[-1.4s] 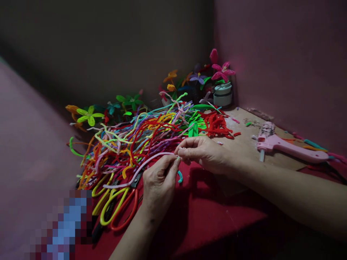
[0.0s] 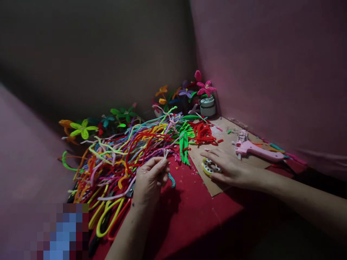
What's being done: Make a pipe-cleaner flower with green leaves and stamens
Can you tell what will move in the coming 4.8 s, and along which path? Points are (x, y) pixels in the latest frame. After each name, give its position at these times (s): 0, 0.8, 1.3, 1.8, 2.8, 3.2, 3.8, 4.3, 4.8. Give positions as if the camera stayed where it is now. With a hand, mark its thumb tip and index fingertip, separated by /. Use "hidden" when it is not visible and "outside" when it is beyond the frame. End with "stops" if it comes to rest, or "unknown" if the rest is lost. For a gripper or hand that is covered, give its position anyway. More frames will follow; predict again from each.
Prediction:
white stamen bunch on thin wire stem: (165, 157) (160, 153) (157, 154) (159, 153) (163, 155) (156, 154) (154, 155) (158, 155) (154, 155)
yellowish clear tape roll: (208, 167) (180, 159) (177, 165) (180, 162) (183, 160) (186, 157) (184, 162) (183, 168) (188, 171)
left hand: (167, 160)/(167, 163) (162, 155)/(167, 150) (160, 157)/(162, 156) (162, 157)/(165, 154) (165, 158)/(169, 158) (159, 156)/(161, 156) (157, 155)/(158, 157) (163, 157)/(163, 159) (157, 157)/(159, 159)
right hand: (212, 174)/(200, 157) (181, 157)/(172, 148) (178, 160)/(167, 156) (184, 158)/(174, 152) (186, 150)/(175, 153) (190, 147)/(175, 148) (189, 161)/(174, 150) (189, 169)/(172, 156) (192, 172)/(174, 171)

